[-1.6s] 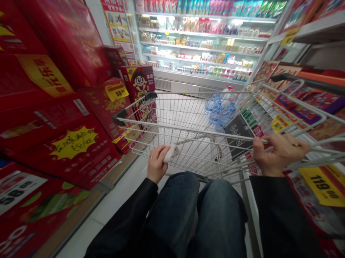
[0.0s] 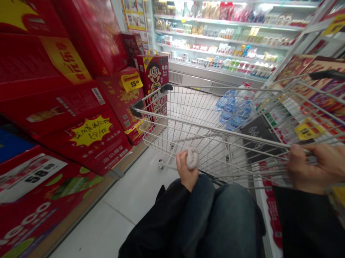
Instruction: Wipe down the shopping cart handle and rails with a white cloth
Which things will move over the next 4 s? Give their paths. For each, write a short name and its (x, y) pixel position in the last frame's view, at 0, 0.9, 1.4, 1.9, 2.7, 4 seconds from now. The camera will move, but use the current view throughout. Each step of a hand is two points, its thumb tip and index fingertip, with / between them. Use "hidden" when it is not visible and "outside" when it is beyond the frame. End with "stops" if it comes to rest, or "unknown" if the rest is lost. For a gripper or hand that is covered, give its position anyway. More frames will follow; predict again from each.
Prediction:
white cloth: (192, 158) (237, 184) (166, 155) (143, 145) (237, 190) hidden
left hand: (193, 164)/(189, 153) (234, 188)/(237, 177) (169, 156)/(163, 151) (149, 144)/(142, 140) (232, 194)/(239, 185) unknown
right hand: (290, 148)/(303, 156) (308, 153)/(309, 160) (307, 154)/(309, 160) (300, 154)/(308, 159) (307, 154)/(305, 159) (308, 151)/(309, 161)

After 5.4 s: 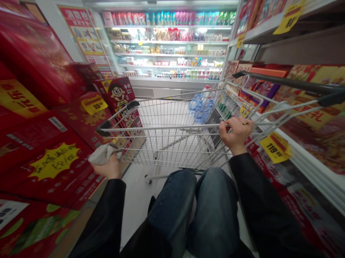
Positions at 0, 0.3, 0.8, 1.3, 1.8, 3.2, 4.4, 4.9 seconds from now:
white cloth: (102, 155) (156, 158) (179, 179) (186, 177) (185, 172) (200, 143) (204, 142) (204, 142)
left hand: (117, 144)/(110, 141) (162, 162)/(152, 152) (182, 186)/(176, 166) (188, 192)/(178, 171) (185, 195)/(176, 163) (154, 121)/(150, 129) (159, 119)/(155, 127) (161, 117)/(157, 126)
right hand: (222, 123)/(225, 129) (215, 144)/(218, 136) (173, 200)/(179, 172) (178, 187)/(180, 170) (181, 178)/(181, 168) (207, 150)/(200, 139) (208, 148)/(205, 137) (208, 147)/(204, 138)

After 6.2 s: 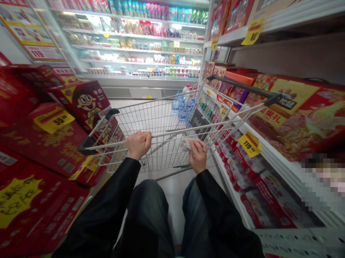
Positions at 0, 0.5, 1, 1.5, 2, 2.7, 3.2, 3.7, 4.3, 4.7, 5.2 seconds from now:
white cloth: (187, 145) (180, 143) (178, 141) (174, 142) (166, 144) (161, 158) (158, 156) (157, 160) (153, 153) (151, 157) (152, 154)
left hand: (149, 133)/(147, 142) (150, 133)/(147, 143) (150, 134)/(148, 143) (151, 133)/(149, 143) (152, 134)/(150, 143) (153, 134)/(151, 143) (154, 134)/(152, 143) (150, 136)/(148, 142) (123, 141)/(121, 151) (124, 142)/(124, 150) (126, 142)/(124, 152)
right hand: (193, 150)/(189, 141) (186, 151)/(181, 141) (186, 149)/(180, 139) (183, 149)/(177, 139) (174, 152)/(169, 141) (170, 161)/(161, 152) (167, 161)/(159, 152) (167, 162)/(158, 155) (162, 159)/(154, 149) (161, 161)/(151, 152) (162, 157)/(152, 150)

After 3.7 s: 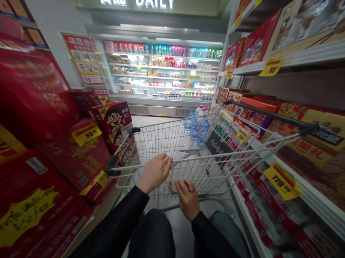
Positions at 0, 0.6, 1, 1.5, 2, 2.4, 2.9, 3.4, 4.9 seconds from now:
white cloth: (173, 187) (171, 179) (168, 183) (170, 180) (170, 178) (167, 184) (166, 181) (165, 182) (118, 192)
left hand: (170, 160)/(166, 166) (143, 162)/(140, 172) (144, 162)/(142, 172) (146, 163)/(142, 174) (147, 164)/(142, 174) (147, 163)/(142, 174) (148, 164)/(143, 174) (149, 164)/(144, 175) (125, 188)/(104, 188)
right hand: (184, 191)/(175, 181) (180, 187)/(172, 174) (178, 189)/(169, 177) (180, 185)/(170, 175) (180, 184)/(170, 176) (176, 188)/(167, 180) (177, 186)/(168, 178) (173, 188)/(164, 179) (173, 160)/(171, 153)

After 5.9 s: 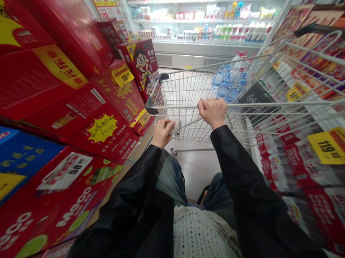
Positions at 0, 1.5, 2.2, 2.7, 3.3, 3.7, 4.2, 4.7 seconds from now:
white cloth: (174, 128) (179, 134) (174, 140) (169, 129) (175, 138) (172, 127) (173, 131) (166, 124)
left hand: (167, 132)/(173, 122) (175, 141)/(181, 132) (169, 144)/(174, 136) (166, 137)/(166, 125) (176, 141)/(173, 133) (173, 135)/(167, 122) (172, 138)/(170, 126) (169, 132)/(161, 120)

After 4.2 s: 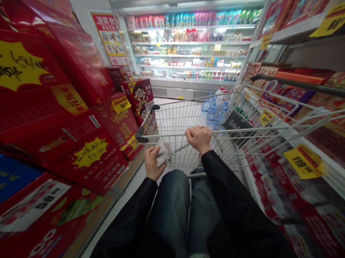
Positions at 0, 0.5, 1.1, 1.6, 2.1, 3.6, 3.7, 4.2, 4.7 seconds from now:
white cloth: (163, 153) (156, 146) (166, 161) (166, 167) (167, 168) (168, 167) (166, 159) (169, 167) (168, 169)
left hand: (162, 160)/(160, 147) (159, 154)/(152, 142) (168, 165)/(164, 157) (169, 171)/(166, 163) (169, 171)/(166, 163) (166, 171)/(166, 159) (163, 165)/(162, 152) (170, 171)/(167, 163) (169, 171)/(167, 163)

